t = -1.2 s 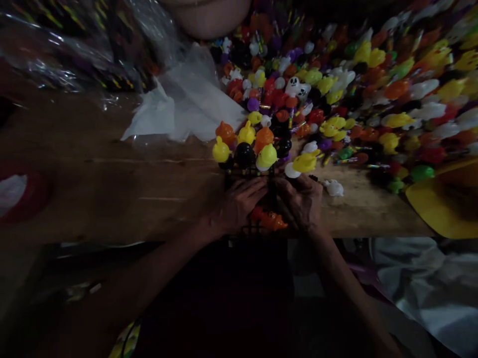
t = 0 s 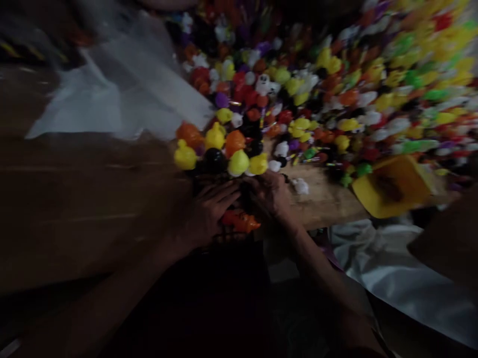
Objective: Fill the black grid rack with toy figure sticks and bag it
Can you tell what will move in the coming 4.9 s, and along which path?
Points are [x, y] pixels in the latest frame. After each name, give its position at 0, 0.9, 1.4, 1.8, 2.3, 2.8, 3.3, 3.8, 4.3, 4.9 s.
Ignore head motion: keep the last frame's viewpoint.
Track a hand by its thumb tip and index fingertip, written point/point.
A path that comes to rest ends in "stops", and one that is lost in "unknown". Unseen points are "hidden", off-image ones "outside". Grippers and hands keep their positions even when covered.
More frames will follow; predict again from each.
orange pumpkin stick with red collar: [240, 222] [244, 221] [242, 217] [242, 231] [213, 252] [213, 248] [214, 251] [195, 256] [168, 223] [223, 236]
white figure stick with orange collar: hidden hidden [339, 134] [298, 188] [205, 181] [200, 173] [190, 180] [181, 180] stops
yellow figure stick with yellow collar: hidden hidden [286, 164] [286, 164] [286, 164] [286, 164] [286, 164] [286, 164] [288, 193] [240, 173]
black figure stick: hidden [284, 183] [284, 183] [284, 183] [284, 183] [284, 183] [284, 183] [284, 183] [269, 196] [267, 194]
black grid rack: [224, 211] [233, 208] [231, 207] [230, 206] [221, 213] [219, 211] [225, 203] [227, 206] [227, 206] [222, 206]
left hand: [245, 221]/[245, 194] [247, 224]/[247, 189] [237, 211]/[246, 191] [236, 234]/[239, 200] [202, 232]/[212, 215] [200, 232]/[209, 214] [203, 237]/[213, 218] [190, 229]/[205, 213] [185, 213]/[192, 204] [206, 223]/[216, 206]
right hand: [250, 177]/[248, 181] [307, 152]/[308, 155] [323, 155]/[322, 155] [279, 206]/[273, 205] [206, 191]/[206, 192] [199, 189]/[204, 190] [198, 191]/[197, 196] [292, 186]/[289, 185] [267, 192]/[270, 196] [219, 189]/[226, 190]

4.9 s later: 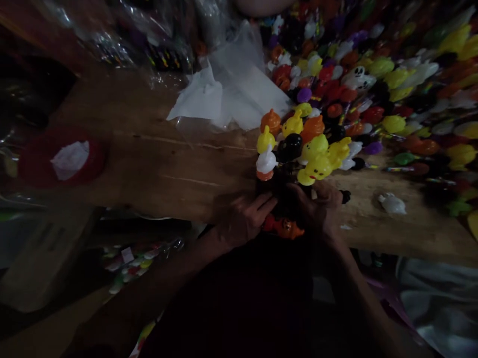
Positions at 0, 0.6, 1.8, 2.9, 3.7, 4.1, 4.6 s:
orange pumpkin stick with red collar: [282, 228] [283, 227] [282, 225] [304, 248] [378, 235] [314, 185] [311, 186]
yellow figure stick with yellow collar: [315, 170] [290, 168] [284, 174] stops
black figure stick: [342, 197] [346, 229] [345, 224] [357, 172] stops
black grid rack: [285, 199] [283, 202] [287, 202] [285, 203] [295, 205] [298, 210] [298, 210]
left hand: [268, 211]/[279, 199] [268, 212]/[276, 204] [270, 213]/[276, 202] [270, 242]/[287, 216] [322, 229]/[314, 197] [291, 190]/[307, 168] [296, 191]/[316, 166]
right hand: [289, 182]/[292, 185] [270, 180]/[272, 178] [342, 231]/[338, 214] [280, 243]/[273, 236] [316, 228]/[313, 223] [292, 187]/[288, 183] [300, 195]/[292, 188]

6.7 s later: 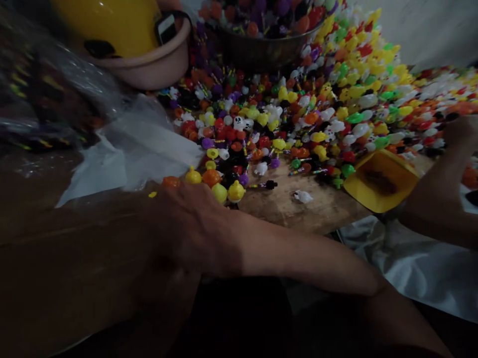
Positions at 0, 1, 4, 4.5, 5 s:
left hand: [196, 252]/[202, 242] [184, 244]/[178, 224] [220, 239]/[221, 219] [217, 237]/[218, 218] [160, 225]/[151, 207]

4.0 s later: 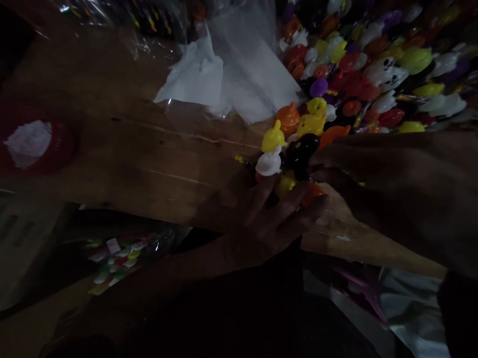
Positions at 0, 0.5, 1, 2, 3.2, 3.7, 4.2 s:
black grid rack: [276, 213] [276, 213] [276, 213] [276, 213] [291, 213] [266, 209] [286, 205]
left hand: [295, 216]/[325, 202] [301, 216]/[326, 199] [239, 168]/[234, 144] [258, 169]/[265, 166] [292, 199]/[280, 179] [273, 180]/[261, 167] [288, 249]/[316, 244]

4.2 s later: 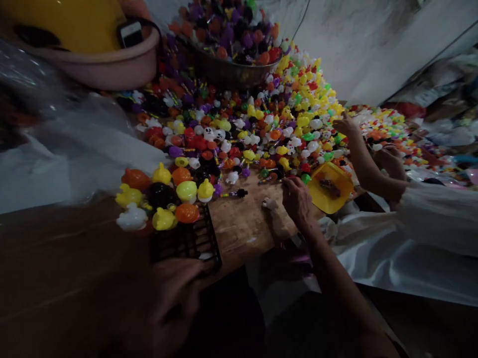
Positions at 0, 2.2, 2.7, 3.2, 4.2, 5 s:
yellow figure stick with red collar: hidden hidden [139, 144] [129, 146] [134, 297] hidden
clear plastic bag: [93, 144] [93, 144] [97, 141] [102, 148] stops

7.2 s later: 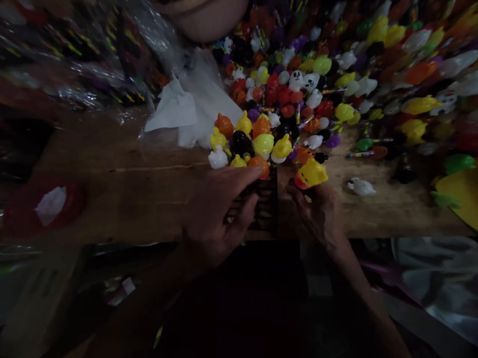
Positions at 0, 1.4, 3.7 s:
yellow figure stick with red collar: [310, 175] [287, 168] hidden
left hand: [259, 199]/[266, 166] [283, 181]/[284, 158] unknown
right hand: [289, 190]/[288, 188] [319, 186]/[320, 176] unknown

